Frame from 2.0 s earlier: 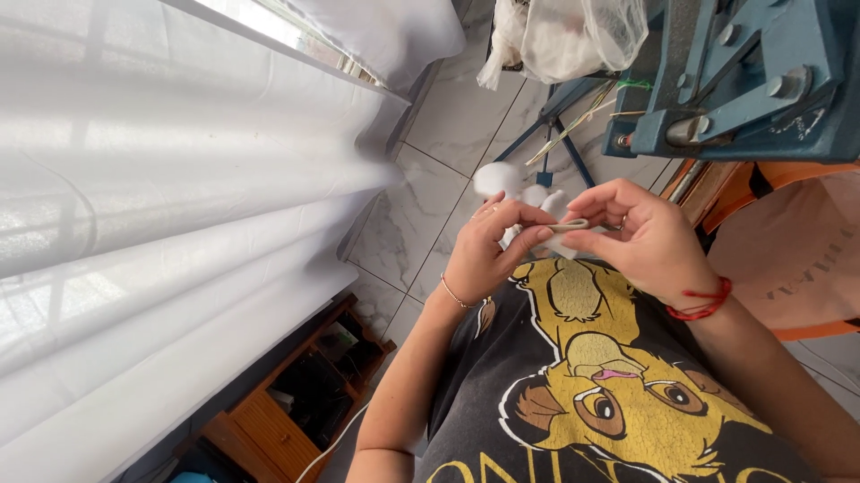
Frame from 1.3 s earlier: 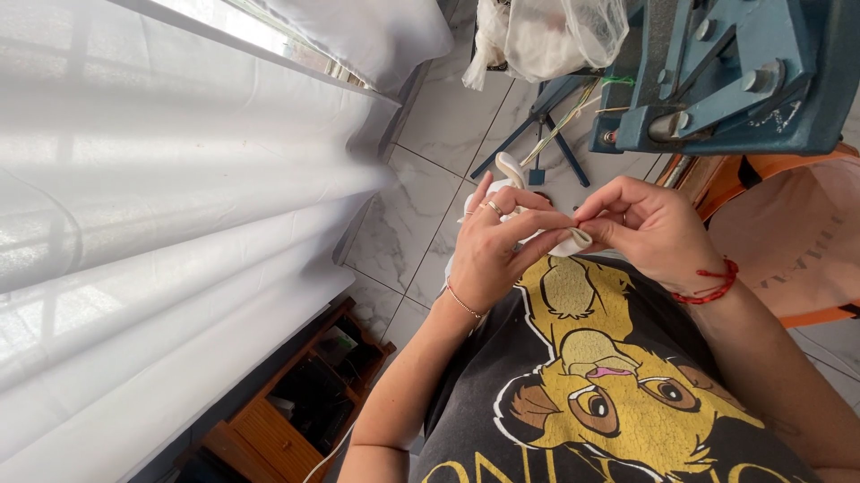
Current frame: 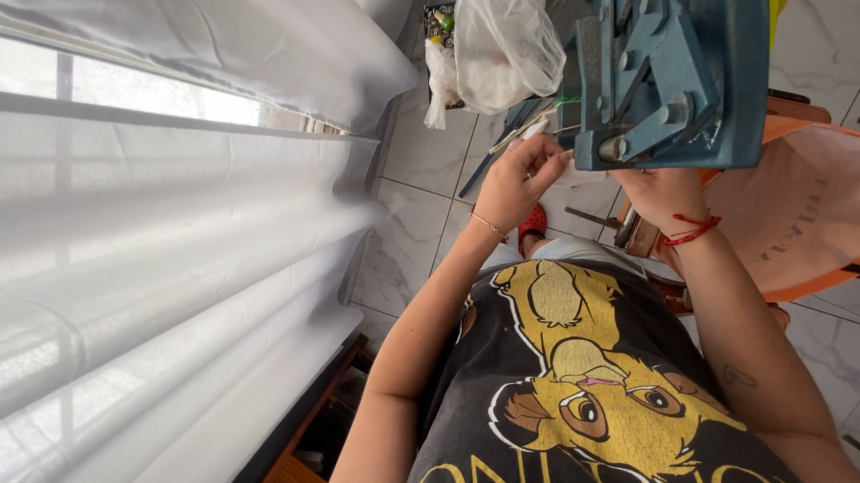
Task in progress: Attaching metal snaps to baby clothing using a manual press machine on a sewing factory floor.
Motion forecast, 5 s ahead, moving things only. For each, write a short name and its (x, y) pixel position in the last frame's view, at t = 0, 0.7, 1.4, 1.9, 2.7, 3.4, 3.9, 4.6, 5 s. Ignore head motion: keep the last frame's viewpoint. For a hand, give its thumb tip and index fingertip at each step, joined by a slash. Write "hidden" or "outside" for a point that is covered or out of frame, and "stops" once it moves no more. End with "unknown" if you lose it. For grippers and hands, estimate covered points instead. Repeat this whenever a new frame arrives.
white and floral baby bodysuit: (564, 164) (559, 157) (548, 154) (591, 207) (554, 188) (566, 188) (565, 189) (560, 189) (552, 183)
left hand: (563, 159)/(556, 171) (563, 160)/(559, 161) (562, 167)/(558, 165) (588, 188)/(575, 185) (582, 199)/(574, 212) (577, 210)/(572, 207) (579, 202)/(568, 215) (573, 201)/(567, 212) (569, 205)/(567, 205)
right hand: (603, 156)/(603, 138) (598, 146)/(609, 133) (607, 166)/(614, 166) (600, 182)/(633, 205) (646, 19)/(656, 39) (605, 159)/(593, 145) (700, 1)/outside (670, 76)/(688, 81) (584, 148)/(602, 136)

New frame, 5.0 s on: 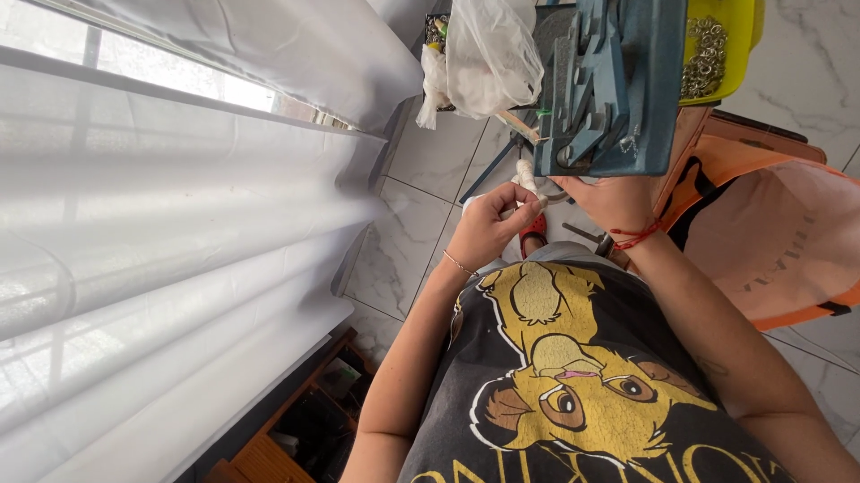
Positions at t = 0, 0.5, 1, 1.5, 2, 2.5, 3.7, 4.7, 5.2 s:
white and floral baby bodysuit: (524, 188) (533, 195) (547, 187) (532, 178) (507, 180) (497, 170) (503, 234) (484, 223) (512, 210)
left hand: (538, 209)/(537, 210) (545, 211)/(546, 208) (542, 170)/(539, 173) (537, 165)/(535, 171) (534, 160)/(537, 168) (528, 188)/(518, 184) (514, 248)/(514, 221) (488, 223)/(484, 200) (507, 224)/(501, 215)
right hand: (555, 157)/(573, 148) (561, 191)/(553, 185) (566, 156)/(567, 157) (573, 130)/(569, 133) (562, 160)/(559, 147) (555, 182)/(577, 131) (649, 58)/(650, 67) (680, 54)/(677, 53) (682, 52)/(684, 57)

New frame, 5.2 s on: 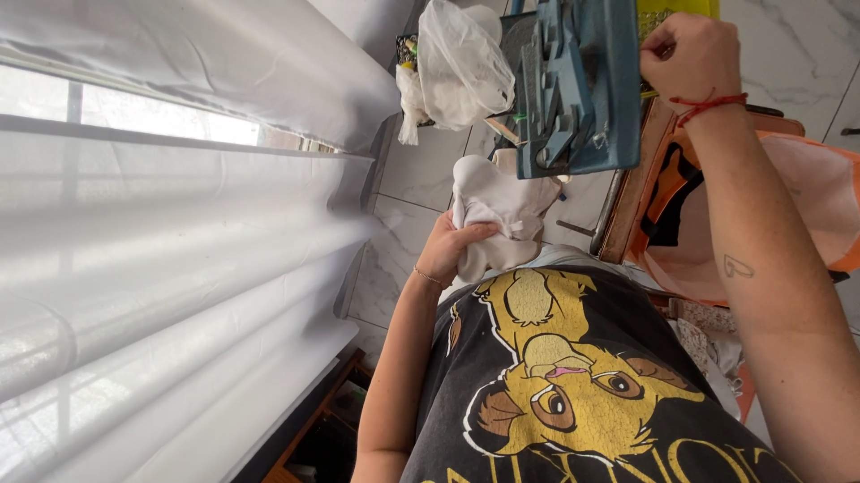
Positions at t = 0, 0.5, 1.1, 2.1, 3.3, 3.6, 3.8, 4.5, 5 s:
white and floral baby bodysuit: (500, 215) (487, 228) (493, 212) (513, 223) (511, 184) (510, 180) (521, 194) (489, 228) (495, 234)
left hand: (496, 230)/(490, 221) (493, 232)/(484, 225) (498, 226)/(493, 206) (527, 218)/(524, 213) (527, 171)/(524, 170) (527, 175)/(524, 174) (528, 173)/(524, 173) (453, 219)/(459, 226) (461, 223)/(461, 223)
right hand: (646, 45)/(649, 50) (631, 36)/(646, 49) (522, 169)/(543, 137) (531, 202)/(529, 200) (561, 144)/(566, 121) (564, 145)/(569, 128) (566, 150)/(570, 135) (547, 218)/(541, 211) (497, 279)/(486, 266)

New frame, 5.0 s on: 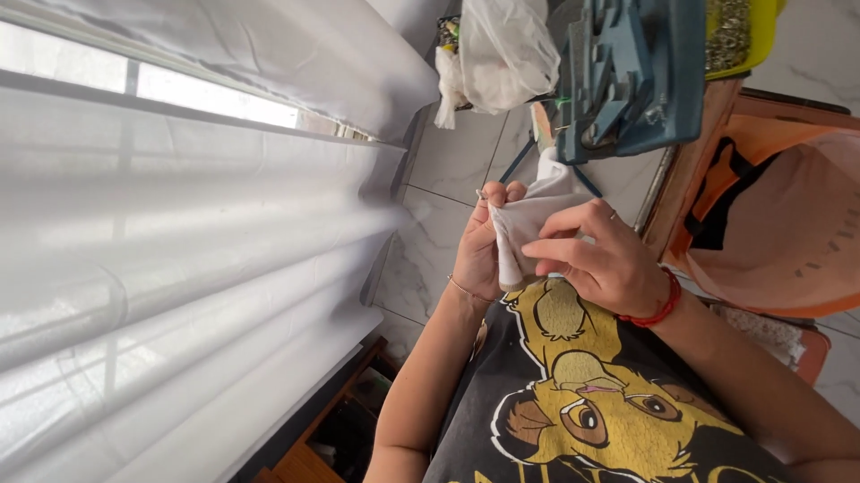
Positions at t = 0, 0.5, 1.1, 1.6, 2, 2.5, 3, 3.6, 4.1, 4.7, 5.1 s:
white and floral baby bodysuit: (535, 217) (500, 208) (507, 222) (579, 217) (517, 234) (521, 195) (519, 212) (515, 179) (520, 194) (528, 180) (515, 176)
left hand: (499, 206)/(498, 206) (444, 198)/(435, 189) (419, 202)/(426, 203) (566, 253)/(548, 257) (504, 200)/(495, 238) (497, 207)/(509, 212) (511, 195)/(520, 203) (528, 195)/(521, 185) (523, 194)/(527, 188) (545, 177)/(535, 175) (542, 179)/(499, 164)
right hand: (535, 262)/(524, 248) (664, 202)/(661, 195) (591, 239)/(565, 226) (690, 88)/(690, 117) (637, 57)/(651, 66) (636, 83)/(640, 81) (574, 155)/(570, 145) (705, 16)/(705, 19) (705, 14)/(714, 30) (593, 132)/(582, 103) (589, 147)/(572, 122)

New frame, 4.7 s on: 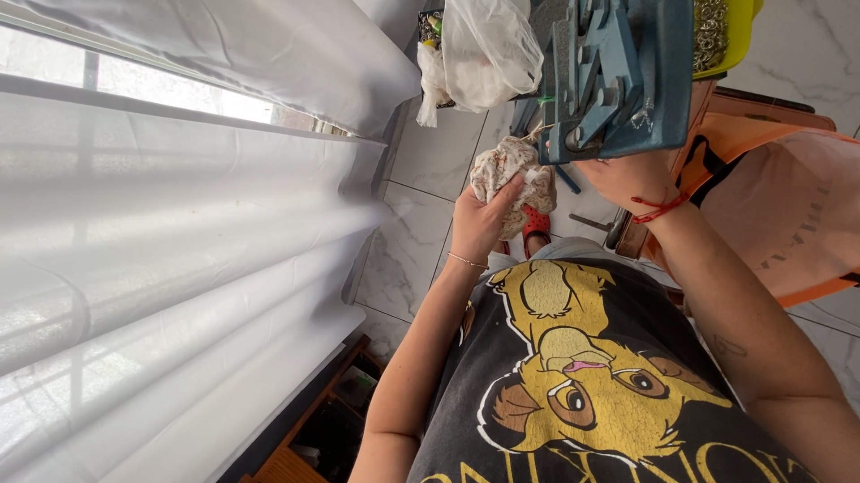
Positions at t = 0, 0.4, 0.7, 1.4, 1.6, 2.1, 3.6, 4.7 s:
white and floral baby bodysuit: (513, 181) (501, 176) (503, 175) (520, 188) (545, 192) (546, 178) (512, 147) (506, 190)
left hand: (530, 178)/(521, 176) (528, 180)/(484, 165) (526, 183)/(479, 161) (545, 211)/(545, 194) (559, 183)/(557, 179) (553, 160)/(551, 161) (548, 168)/(548, 163) (504, 190)/(500, 204)
right hand: (578, 134)/(568, 105) (574, 149)/(557, 123) (569, 144)/(575, 139) (554, 185)/(549, 187) (567, 161)/(576, 157) (576, 132)/(574, 116) (588, 146)/(585, 147) outside

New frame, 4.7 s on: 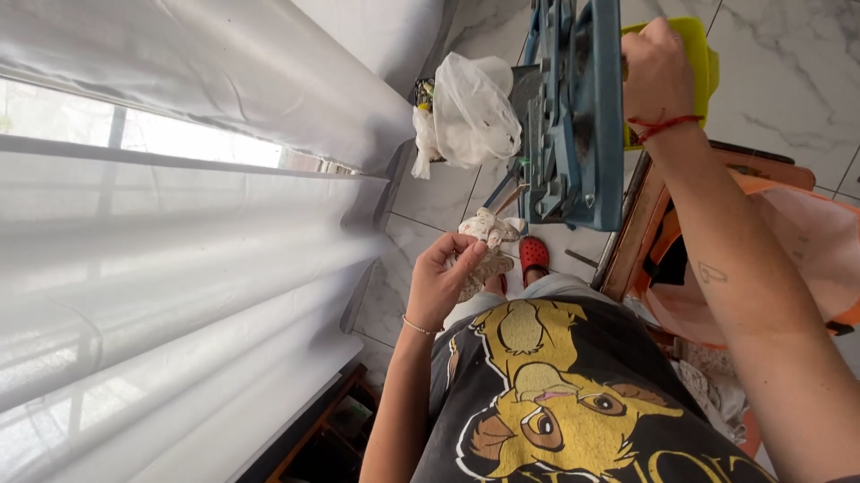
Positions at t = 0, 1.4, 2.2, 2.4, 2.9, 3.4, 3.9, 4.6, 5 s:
white and floral baby bodysuit: (484, 244) (475, 247) (466, 244) (460, 257) (456, 297) (593, 434) outside outside outside
left hand: (482, 244)/(479, 256) (474, 242)/(473, 252) (463, 269)/(469, 260) (453, 309)/(484, 285) (490, 351)/(483, 332) (609, 470)/(600, 438) outside outside outside
right hand: (603, 57)/(628, 75) (652, 84)/(660, 84) (548, 183)/(554, 173) (536, 200)/(543, 187) (544, 273)/(551, 258) (575, 451)/(587, 431) outside outside outside

